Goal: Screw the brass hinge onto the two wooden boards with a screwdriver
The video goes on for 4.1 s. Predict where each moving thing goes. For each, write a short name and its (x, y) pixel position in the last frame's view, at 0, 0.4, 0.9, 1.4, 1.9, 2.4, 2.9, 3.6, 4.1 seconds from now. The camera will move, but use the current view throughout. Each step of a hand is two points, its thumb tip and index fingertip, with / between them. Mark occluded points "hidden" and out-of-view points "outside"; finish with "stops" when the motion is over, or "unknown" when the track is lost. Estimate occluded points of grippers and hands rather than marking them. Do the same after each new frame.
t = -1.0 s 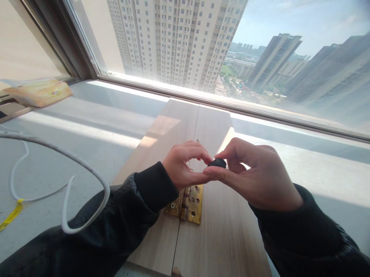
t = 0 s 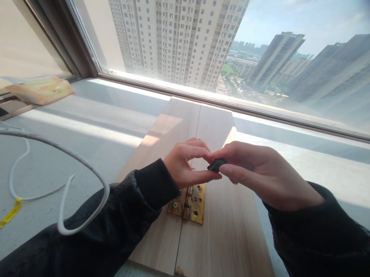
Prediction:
left hand: (223, 177)/(217, 170) (226, 173)/(215, 169) (227, 179)/(224, 165) (225, 173)/(218, 169) (229, 183)/(214, 166) (225, 176)/(222, 171) (225, 173)/(216, 169) (223, 172)/(210, 168) (224, 177)/(222, 167)
right hand: (222, 169)/(212, 161) (213, 170)/(233, 167) (219, 166)/(218, 163) (214, 167)/(219, 161) (210, 167)/(224, 166) (218, 167)/(219, 164) (212, 165)/(220, 162) (211, 165)/(227, 163) (216, 166)/(227, 164)

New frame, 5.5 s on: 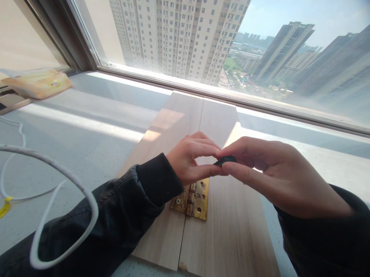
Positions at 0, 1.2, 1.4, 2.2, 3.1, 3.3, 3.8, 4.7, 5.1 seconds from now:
left hand: (229, 173)/(227, 166) (234, 178)/(222, 159) (230, 172)/(221, 167) (233, 176)/(222, 165) (236, 180)/(220, 164) (235, 173)/(218, 167) (232, 177)/(226, 166) (236, 184)/(229, 161) (230, 170)/(227, 165)
right hand: (224, 166)/(220, 157) (220, 161)/(235, 159) (217, 166)/(220, 156) (216, 170)/(229, 164) (217, 165)/(227, 161) (216, 167)/(231, 162) (226, 169)/(221, 163) (222, 167)/(223, 164) (221, 162)/(228, 158)

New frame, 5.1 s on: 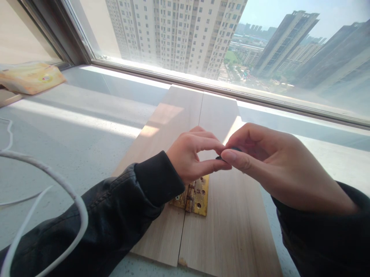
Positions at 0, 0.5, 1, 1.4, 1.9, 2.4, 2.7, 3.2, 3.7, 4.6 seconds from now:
black-handled screwdriver: (229, 152) (227, 155) (224, 162) (219, 159) (226, 150) (225, 155) (229, 152) (225, 158) (229, 151) (228, 155)
left hand: (231, 165)/(228, 160) (234, 177)/(222, 157) (229, 173)/(228, 169) (236, 170)/(219, 156) (227, 162)/(219, 157) (231, 168)/(211, 162) (229, 167)/(223, 161) (232, 170)/(217, 159) (228, 161)/(214, 163) (240, 175)/(219, 159)
right hand: (222, 156)/(229, 153) (217, 161)/(226, 158) (228, 163)/(220, 161) (215, 154)/(227, 158) (227, 159)/(218, 147) (226, 164)/(220, 153) (222, 163)/(228, 155) (214, 163)/(236, 162) (216, 151)/(239, 156) (219, 157)/(242, 160)

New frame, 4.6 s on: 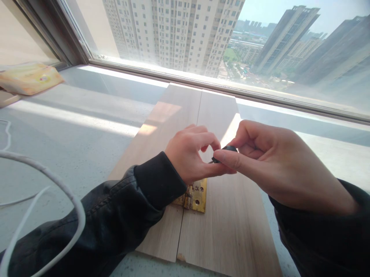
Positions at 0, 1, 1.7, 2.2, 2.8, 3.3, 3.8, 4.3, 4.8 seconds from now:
black-handled screwdriver: (225, 152) (223, 150) (220, 153) (220, 155) (220, 155) (225, 156) (220, 155) (219, 158) (220, 153)
left hand: (237, 171)/(217, 156) (218, 160)/(218, 156) (226, 163)/(211, 162) (228, 167)/(211, 161) (225, 164)/(213, 159) (226, 169)/(221, 168) (224, 166)/(215, 161) (229, 168)/(216, 158) (226, 164)/(216, 161)
right hand: (215, 154)/(239, 156) (223, 153)/(221, 144) (223, 157)/(215, 147) (221, 160)/(219, 154) (214, 164)/(229, 158) (219, 160)/(214, 160) (216, 159)/(207, 151) (217, 161)/(215, 155) (215, 158)/(222, 155)

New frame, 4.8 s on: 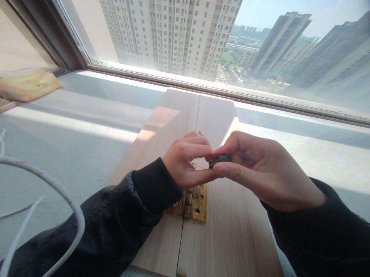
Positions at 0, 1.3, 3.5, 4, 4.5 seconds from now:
left hand: (225, 172)/(215, 168) (228, 175)/(216, 167) (230, 175)/(219, 168) stops
right hand: (214, 167)/(221, 162) (211, 168)/(238, 168) unknown

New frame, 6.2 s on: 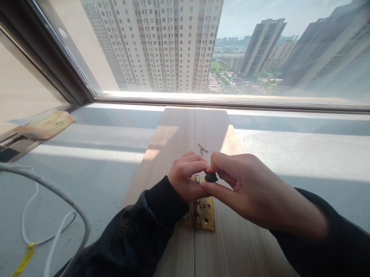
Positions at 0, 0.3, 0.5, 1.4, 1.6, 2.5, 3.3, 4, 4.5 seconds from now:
black-handled screwdriver: (210, 177) (217, 171) (219, 170) (216, 174) (214, 177) (209, 171) (206, 168) stops
small metal screw: hidden hidden hidden hidden hidden hidden (215, 198) (204, 194) (202, 197)
left hand: (228, 192)/(213, 180) (221, 181)/(214, 174) (217, 178)/(212, 175) (222, 188)/(217, 170) (222, 186)/(218, 176) (218, 177)/(213, 176) (216, 173)/(210, 173) stops
right hand: (207, 184)/(226, 186) (209, 173)/(230, 176) (207, 171)/(235, 175) (214, 176)/(219, 175) (209, 182)/(218, 180) (203, 152)/(201, 151) (218, 189)/(216, 189) (214, 196)/(204, 194) (208, 194)/(214, 200)

